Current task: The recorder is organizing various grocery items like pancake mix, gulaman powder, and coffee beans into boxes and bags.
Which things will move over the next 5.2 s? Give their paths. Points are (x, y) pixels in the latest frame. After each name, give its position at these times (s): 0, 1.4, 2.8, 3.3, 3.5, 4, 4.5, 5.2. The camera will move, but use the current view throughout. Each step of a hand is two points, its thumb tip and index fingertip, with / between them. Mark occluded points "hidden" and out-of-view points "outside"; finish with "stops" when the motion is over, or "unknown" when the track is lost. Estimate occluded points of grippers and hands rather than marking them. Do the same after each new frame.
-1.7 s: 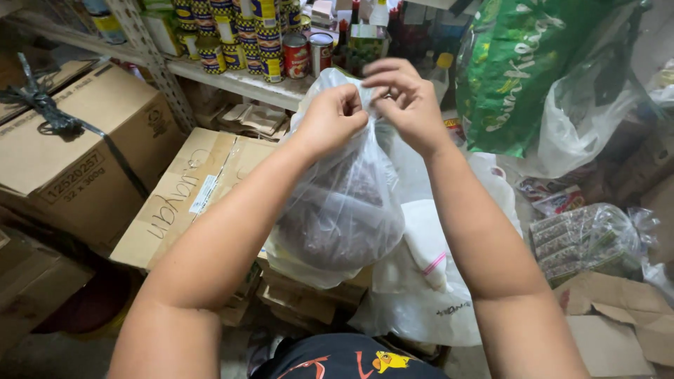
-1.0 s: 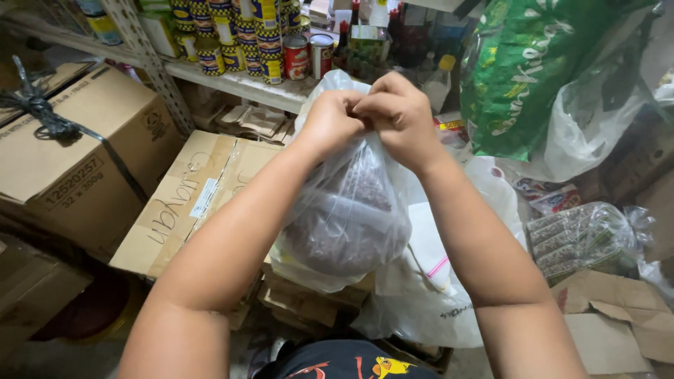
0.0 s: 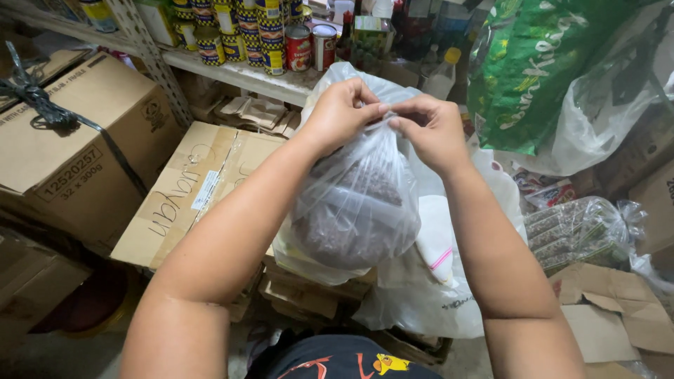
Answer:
large clear plastic bag of groceries: (351, 192) (346, 195) (344, 196) (350, 198) (352, 198) (360, 200) (361, 195) (364, 185)
left hand: (387, 110)/(374, 109) (367, 117)/(362, 114) (372, 118)/(355, 117) (374, 121)/(354, 120) (372, 122)/(354, 121) (371, 130)/(365, 121) (368, 130)/(370, 102) (381, 170)/(374, 120)
right hand: (391, 123)/(391, 112) (365, 98)/(362, 94) (383, 132)/(378, 119) (393, 130)/(401, 133) (390, 130)/(398, 131) (385, 145)/(381, 133) (386, 151)/(390, 116) (391, 157)/(394, 115)

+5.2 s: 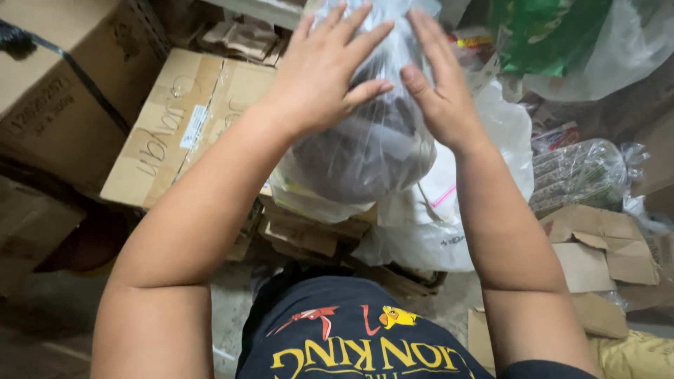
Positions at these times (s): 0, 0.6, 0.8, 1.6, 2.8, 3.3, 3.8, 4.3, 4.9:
empty open cardboard box: (27, 230) (27, 230) (27, 230) (27, 230) outside outside outside stops
black plastic twine: (15, 40) (15, 40) (15, 40) (15, 40) (15, 40) (15, 40) (15, 40) outside outside
left hand: (388, 89)/(386, 24) (249, 142)/(246, 128) (261, 162)/(258, 149) (236, 180)/(241, 174) outside outside outside outside outside
right hand: (402, 74)/(411, 20) (453, 136)/(440, 116) (423, 156)/(412, 138) (370, 218)/(368, 227) (49, 210)/(46, 206) (57, 202)/(59, 199) (59, 148)/(58, 144) outside outside

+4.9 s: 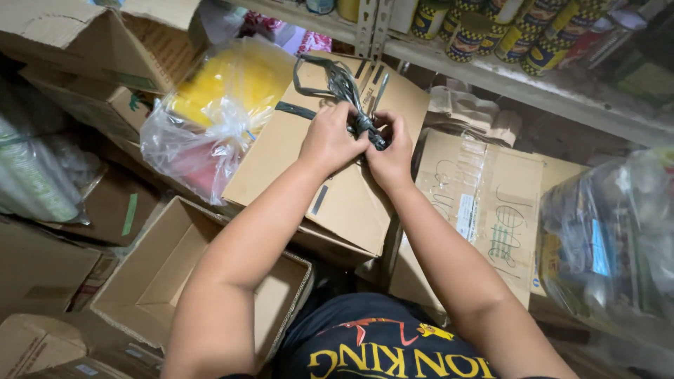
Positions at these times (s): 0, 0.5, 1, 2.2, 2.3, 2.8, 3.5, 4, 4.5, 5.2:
black plastic twine: (360, 118) (357, 123) (362, 129) (370, 147) (365, 151) (347, 136) (341, 135) (367, 123) (370, 133) (357, 144)
left hand: (364, 133)/(352, 115) (356, 133)/(353, 119) (358, 134)/(356, 121) (349, 131)/(349, 121) (348, 135)/(350, 125) (305, 91)/(295, 76) (287, 82)/(263, 60) (355, 136)/(335, 103) (358, 152)/(363, 130) (341, 143)/(345, 93)
right hand: (365, 134)/(377, 115) (366, 145)/(369, 127) (370, 142)/(376, 130) (396, 153)/(409, 142) (397, 143)/(408, 128) (376, 149)/(385, 125) (359, 153)/(374, 134) (390, 128)/(384, 128) (422, 134)/(411, 135) (535, 162)/(513, 162)

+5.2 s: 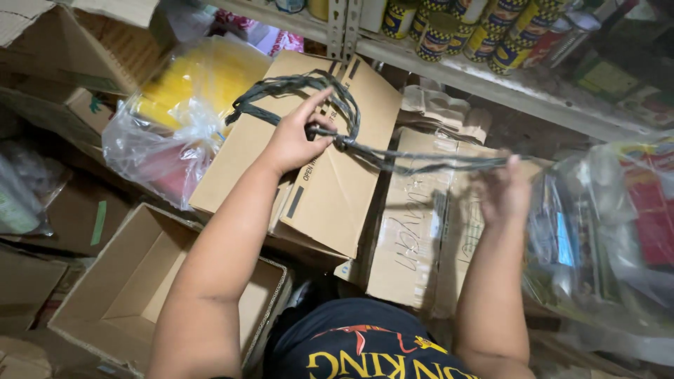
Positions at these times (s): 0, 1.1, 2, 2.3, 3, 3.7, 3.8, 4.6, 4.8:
black plastic twine: (345, 142) (353, 136) (194, 154) (196, 133) (244, 132) (216, 101) (216, 101) hidden hidden
printed cardboard box of gulaman packs: (305, 158) (305, 158) (305, 158) (305, 158) (305, 158) (305, 158) (308, 155) (311, 167) (323, 166)
left hand: (329, 142)/(332, 91) (202, 58)/(208, 66) unknown
right hand: (518, 157)/(497, 158) (514, 182)/(509, 174) (554, 155)/(551, 150) (451, 102)/(449, 102) (417, 128)/(415, 120) (382, 188)/(370, 173) (390, 193)/(376, 183) (421, 235)/(419, 217) (423, 233)/(422, 214)

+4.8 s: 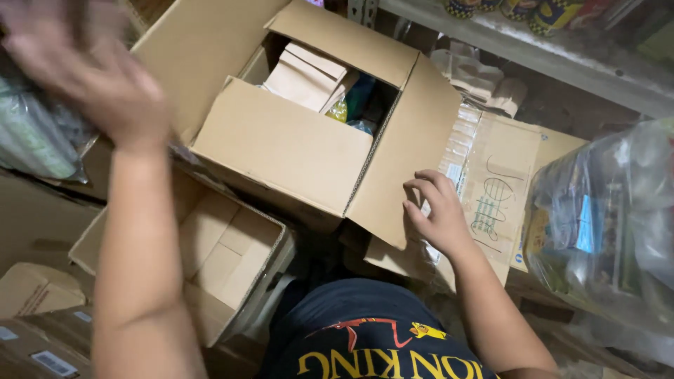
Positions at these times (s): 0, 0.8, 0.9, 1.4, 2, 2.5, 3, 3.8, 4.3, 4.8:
printed cardboard box of gulaman packs: (307, 124) (319, 141) (316, 142) (305, 134) (308, 126) (296, 119) (296, 111) (313, 101) stops
bundle of brown paper bags: (305, 80) (305, 80) (305, 80) (305, 80) (305, 80) (305, 80) (305, 80) (305, 80) (293, 95) (301, 83)
left hand: (124, 48)/(112, 24) (307, 178)/(284, 187) (293, 218)/(273, 210) (328, 207)/(274, 194) (349, 198)/(343, 190) (346, 201)/(338, 199) (342, 203)/(335, 197) (306, 194)/(305, 169) (300, 95)/(287, 58) (295, 81)/(276, 33)
right hand: (408, 206)/(410, 186) (390, 222)/(402, 169) (386, 213)/(398, 161) (355, 159)/(388, 133) (362, 177)/(399, 141) (377, 119)/(382, 78) (394, 50)/(406, 7) (378, 77)/(377, 63) (342, 104)/(332, 107) (326, 101)/(330, 91)

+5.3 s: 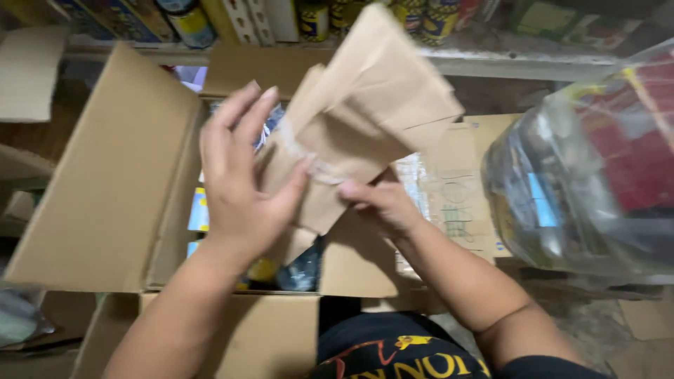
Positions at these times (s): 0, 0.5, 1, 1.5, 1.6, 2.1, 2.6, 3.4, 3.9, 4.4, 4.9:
printed cardboard box of gulaman packs: (237, 211) (233, 199) (224, 213) (232, 212) (232, 212) (231, 209) (229, 206) (230, 208) (225, 199) (235, 193) (251, 200)
bundle of brown paper bags: (342, 137) (460, 106) (414, 109) (405, 108) (409, 105) (412, 105) (406, 100) (402, 107) (407, 98) stops
left hand: (309, 166)/(269, 101) (352, 198)/(346, 148) (352, 204)/(341, 154) (355, 200)/(343, 149) (355, 200)/(343, 150) (355, 198)/(343, 148) (356, 197)/(344, 145) (355, 197)/(342, 145) (340, 185)/(322, 139) (306, 251)/(278, 231) (297, 284)/(280, 260)
right hand: (347, 193)/(341, 174) (463, 115)/(450, 112) (412, 105)/(399, 107) (411, 105)/(395, 107) (413, 101)/(399, 104) (414, 101)/(405, 104) (424, 91)/(411, 96) (410, 97)/(406, 99) (338, 165)/(337, 149) (325, 200)/(342, 165) (322, 212)/(344, 164)

